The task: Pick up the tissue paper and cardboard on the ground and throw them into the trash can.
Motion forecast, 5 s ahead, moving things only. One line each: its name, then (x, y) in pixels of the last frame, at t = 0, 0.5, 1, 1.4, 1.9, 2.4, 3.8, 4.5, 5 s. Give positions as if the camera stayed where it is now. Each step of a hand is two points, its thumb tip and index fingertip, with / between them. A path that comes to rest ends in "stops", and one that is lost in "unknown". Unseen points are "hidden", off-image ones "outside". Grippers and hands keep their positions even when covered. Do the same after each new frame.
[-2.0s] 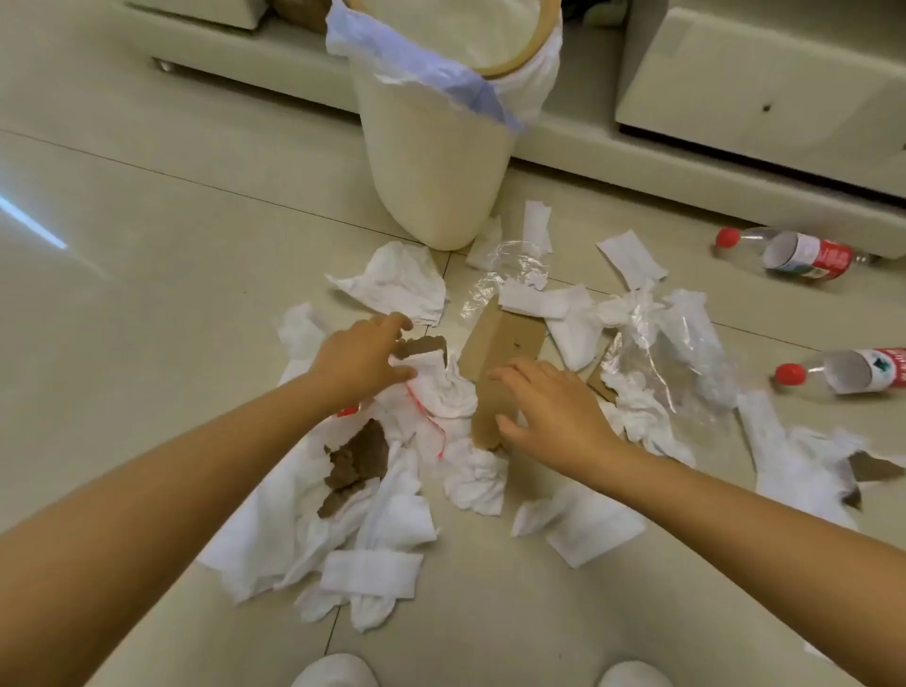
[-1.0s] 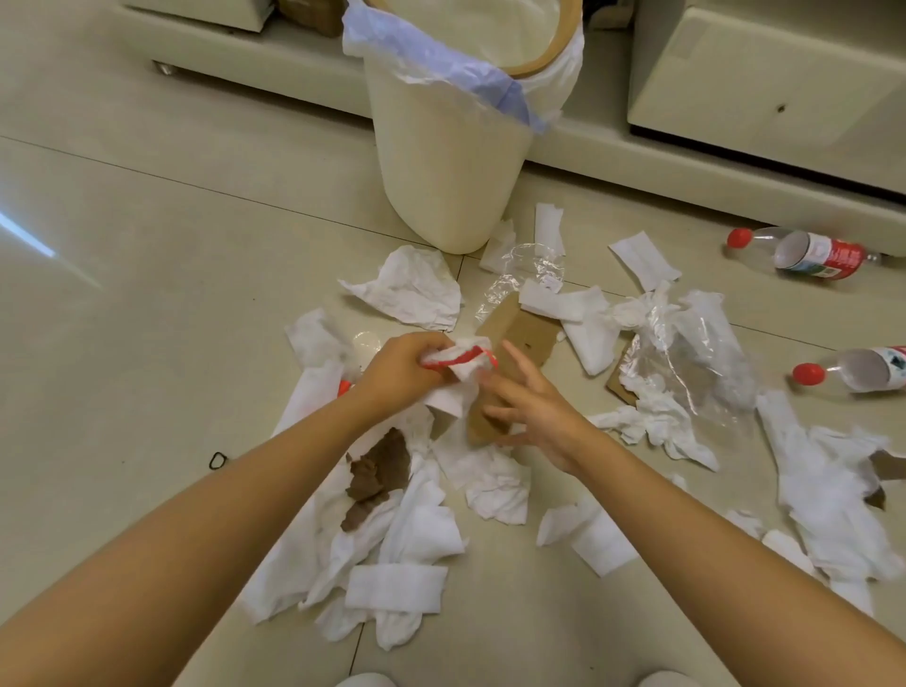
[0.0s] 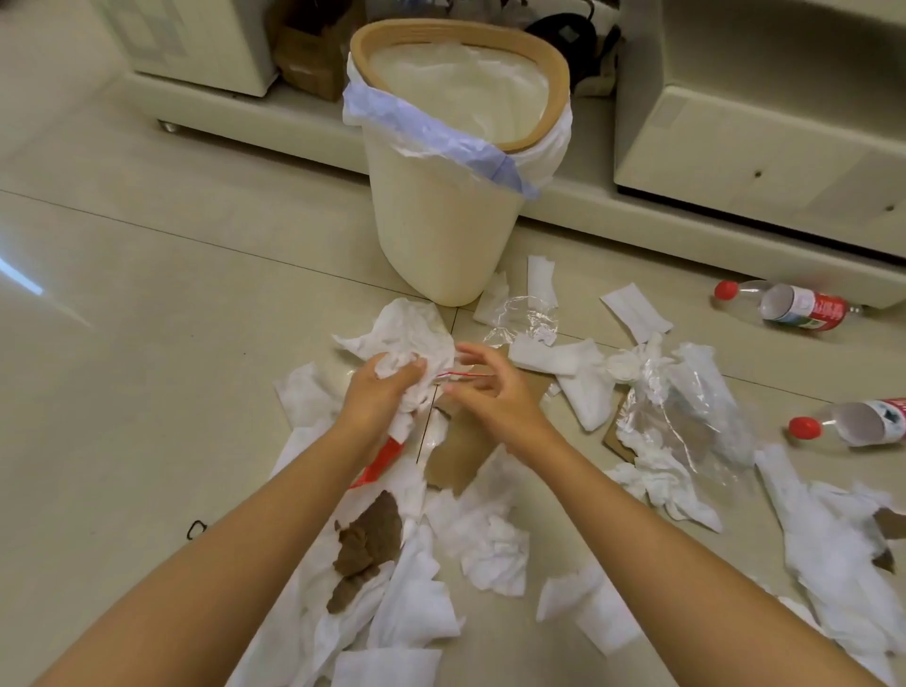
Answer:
crumpled white tissue wad: (420, 365) (418, 330) (421, 331) (431, 266) (555, 10) hidden hidden hidden hidden
thin red plastic strip: (462, 377) (498, 396) (490, 404) (445, 403) (455, 338) stops
long folded white tissue: (571, 370) (539, 353) (537, 368) (564, 321) (554, 309) (570, 313) hidden hidden hidden
torn corrugated cardboard with tissue and red scrap: (368, 541) (368, 541) (368, 541) (368, 541) (368, 541) (368, 541) (368, 541) (371, 533) (359, 447)
left hand: (425, 363)/(422, 368) (440, 350)/(390, 322) (404, 354)/(399, 358) (408, 300)/(405, 272) (493, 2)/(483, 7) (489, 29)/(457, 41) (357, 379)/(360, 357) (383, 512)/(350, 425) (338, 417)/(332, 440)
right hand: (441, 386)/(452, 344) (518, 353)/(563, 334) (554, 372)/(548, 354) (566, 328)/(555, 314) (553, 293)/(545, 285) (573, 306)/(560, 293) (414, 407)/(402, 378) (393, 491)/(380, 468) (440, 429)/(431, 411)

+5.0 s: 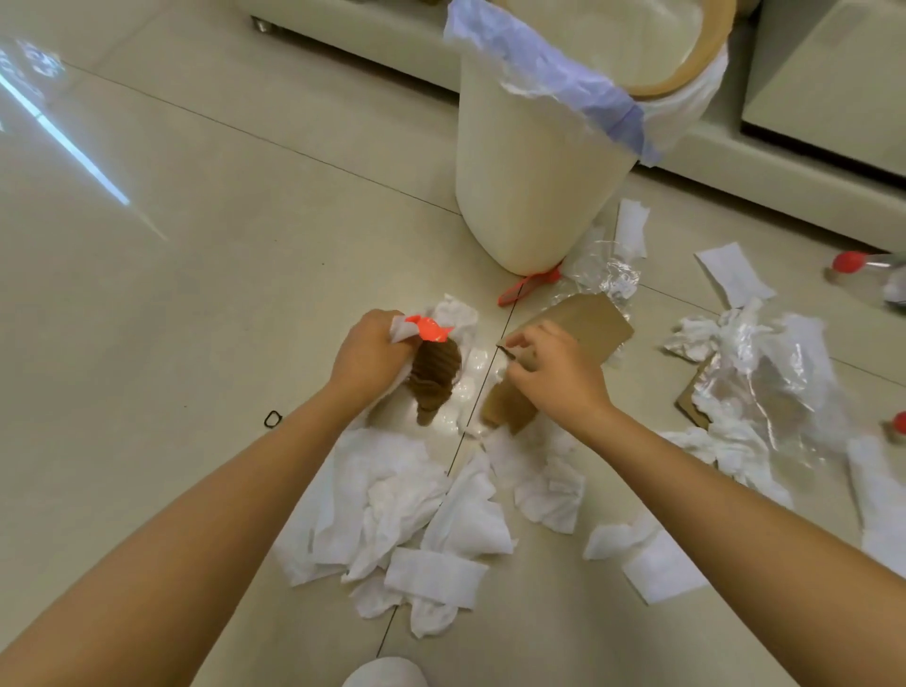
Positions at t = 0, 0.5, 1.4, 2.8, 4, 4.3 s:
thin red plastic strip: (528, 285) (528, 285) (540, 293) (630, 185) outside outside
torn corrugated cardboard with tissue and red scrap: (432, 365) (435, 294) (462, 280) outside hidden hidden
small clear wrapper with tissue scrap: (600, 266) (600, 266) hidden (642, 122) outside outside
left hand: (413, 334)/(406, 354) (411, 278)/(416, 282) (439, 268)/(442, 270) outside (562, 64)/(541, 39) outside
right hand: (514, 360)/(506, 341) (525, 282)/(577, 250) (545, 284)/(565, 270) (655, 169)/(655, 136) outside outside

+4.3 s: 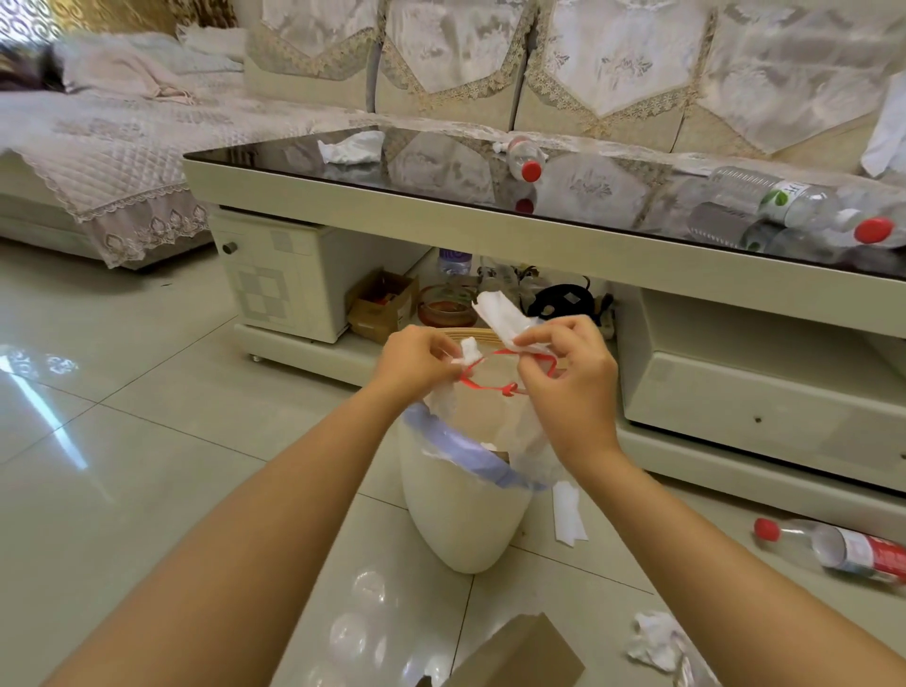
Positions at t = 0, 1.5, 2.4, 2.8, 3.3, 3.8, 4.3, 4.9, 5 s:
long brown cardboard piece: (520, 657) (520, 657) (520, 657) outside outside outside outside outside outside
left hand: (474, 369)/(462, 355) (443, 411)/(428, 371) outside outside/(455, 651) (484, 675)/outside (370, 678)/outside outside outside outside
right hand: (529, 356)/(516, 344) (480, 421)/(480, 382) outside outside outside outside outside outside outside

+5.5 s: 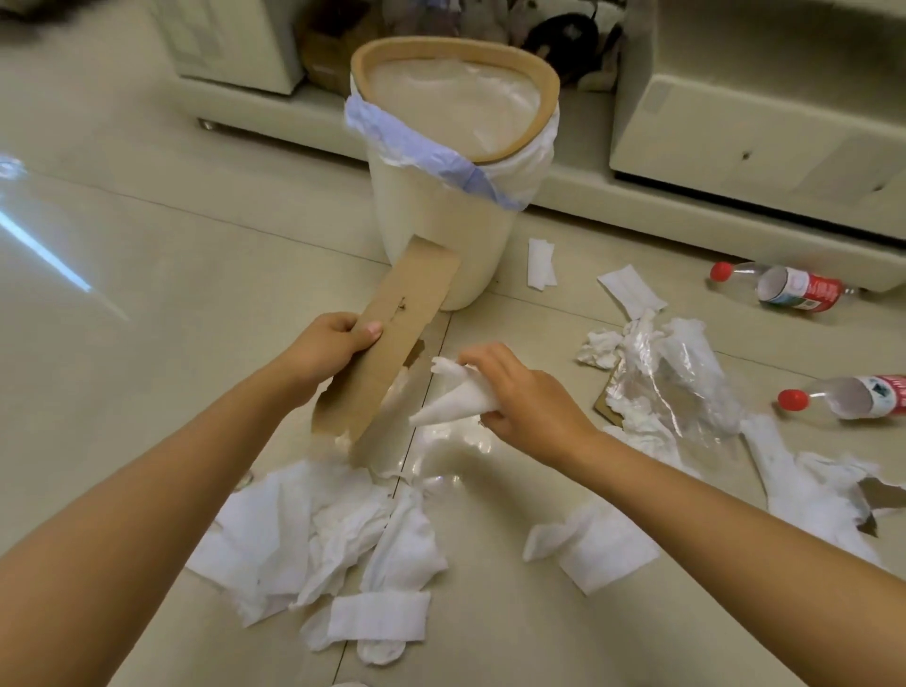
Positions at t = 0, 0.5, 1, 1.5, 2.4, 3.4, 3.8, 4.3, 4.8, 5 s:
long brown cardboard piece: (388, 337) (340, 229) (311, 203) (439, 74) hidden (516, 127) stops
small dark cardboard scrap: (413, 353) (365, 243) (345, 215) (466, 104) hidden hidden hidden hidden hidden hidden
rumpled white tissue bunch: (456, 395) (494, 269) (490, 241) (499, 182) (453, 59) hidden hidden hidden hidden hidden
clear plastic bag: (677, 380) (677, 380) (677, 380) (677, 380) (677, 380) (677, 380) (677, 380) (644, 359) (649, 368) (649, 365)
small crumpled white tissue: (610, 347) (610, 347) (610, 347) (610, 347) (610, 347) (610, 347) (610, 347) (610, 347) (640, 344) (647, 343)
left hand: (382, 321)/(385, 344) (347, 198)/(356, 234) (316, 172)/(339, 212) (427, 61)/(421, 71) (447, 138)/(417, 83) (579, 345)/(575, 284) (609, 350)/(583, 294) (633, 385)/(626, 339) (602, 375)/(600, 374) (599, 371)/(593, 374)
right hand: (486, 414)/(458, 365) (513, 304)/(502, 249) (501, 283)/(497, 223) (501, 235)/(507, 164) (483, 106)/(490, 45) (651, 367)/(654, 327) (649, 363)/(668, 337) (648, 362)/(658, 332) (663, 355)/(665, 332) (660, 350)/(661, 339)

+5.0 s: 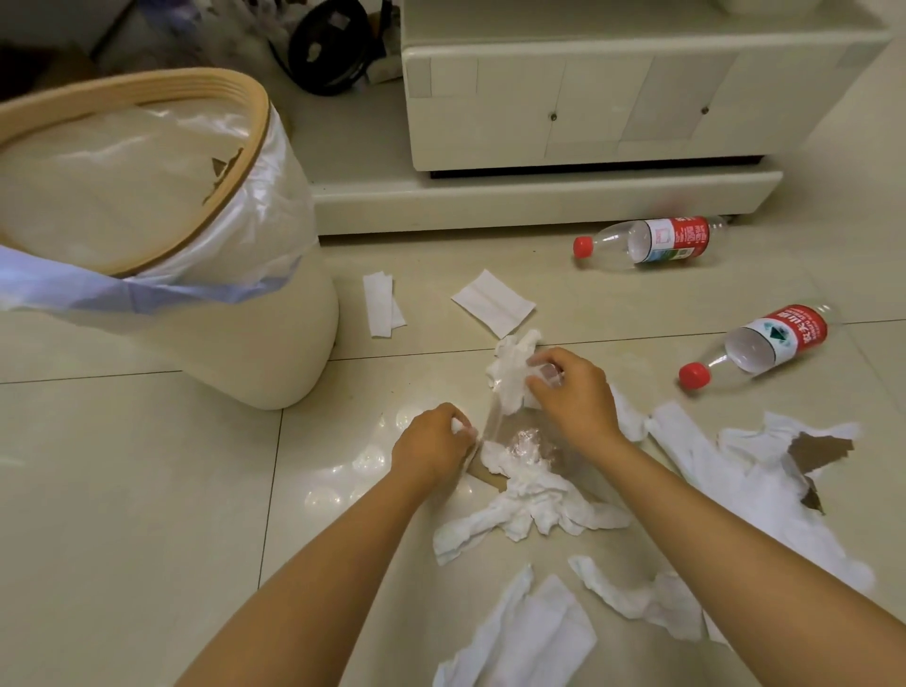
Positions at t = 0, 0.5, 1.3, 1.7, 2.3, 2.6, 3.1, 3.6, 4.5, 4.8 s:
clear plastic bag: (515, 411) (511, 403) (426, 389) (396, 397) (399, 429) (393, 415) (370, 426) (364, 436) outside outside
small crumpled white tissue: (517, 370) (514, 362) (523, 370) (506, 371) (483, 369) (489, 328) (470, 309) (458, 359) (355, 197) (365, 218)
flat rectangular white tissue: (494, 303) (494, 303) (494, 303) (494, 303) (494, 303) (494, 303) (482, 288) (447, 342) (313, 172) (323, 194)
left hand: (472, 424)/(468, 427) (526, 421)/(506, 416) (466, 373)/(452, 373) (428, 366)/(420, 393) (404, 413)/(393, 422) (397, 406)/(375, 406) (372, 427)/(358, 428) (374, 418)/(359, 419) (64, 158)/(21, 131) (30, 107)/(28, 103)
right hand: (530, 378)/(528, 363) (505, 376)/(503, 369) (451, 418)/(439, 377) (511, 398)/(517, 342) (479, 382)/(481, 329) (489, 339)/(498, 300) (469, 317)/(478, 294) (463, 369)/(457, 354) (347, 222)/(326, 158) (356, 249)/(328, 189)

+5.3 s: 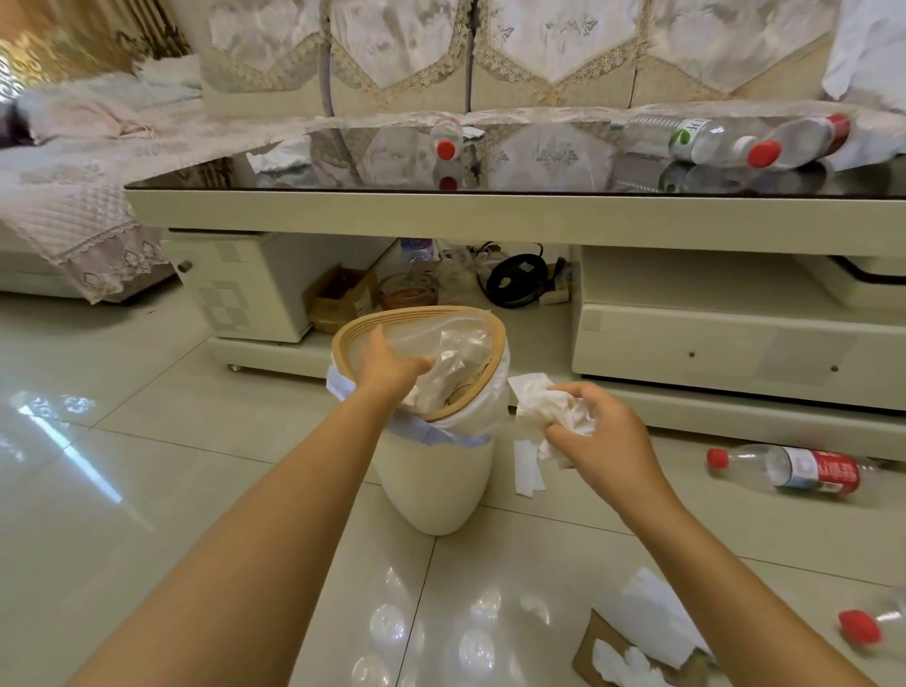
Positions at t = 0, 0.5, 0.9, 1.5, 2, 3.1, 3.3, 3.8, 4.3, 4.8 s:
clear plastic bag: (453, 367) (415, 375) (415, 375) hidden hidden hidden hidden hidden hidden hidden
small crumpled white tissue: (558, 411) (468, 325) (444, 385) stops
flat rectangular white tissue: (531, 391) (450, 314) (460, 369) (460, 369) (460, 369) hidden hidden hidden hidden hidden
narrow folded white tissue: (528, 467) (528, 467) (528, 467) (528, 467) (528, 443) (554, 536) (553, 616) (539, 627) (523, 639) (546, 679)
squarish brown cardboard piece: (626, 653) (626, 653) (626, 653) (626, 653) (626, 653) (626, 653) (621, 662) (634, 653) (563, 656) (565, 653)
twisted white tissue: (627, 669) (627, 669) (627, 669) (627, 669) (627, 669) (627, 669) (627, 669) outside outside outside
left hand: (433, 355)/(381, 324) (367, 346)/(375, 329) (379, 355)/(389, 341) (551, 431)/(561, 416) (553, 471)/(547, 434) (560, 534)/(558, 536) (585, 621)/(550, 612) (600, 655)/(574, 660) outside/(523, 601) outside/(542, 603)
right hand: (551, 428)/(546, 394) (458, 337)/(468, 302) (468, 341)/(479, 306) (576, 462)/(572, 446) (619, 541)/(612, 520) (628, 569)/(622, 553) (641, 598)/(632, 579) (684, 653)/(672, 633) (646, 652)/(639, 634) (645, 670)/(638, 654)

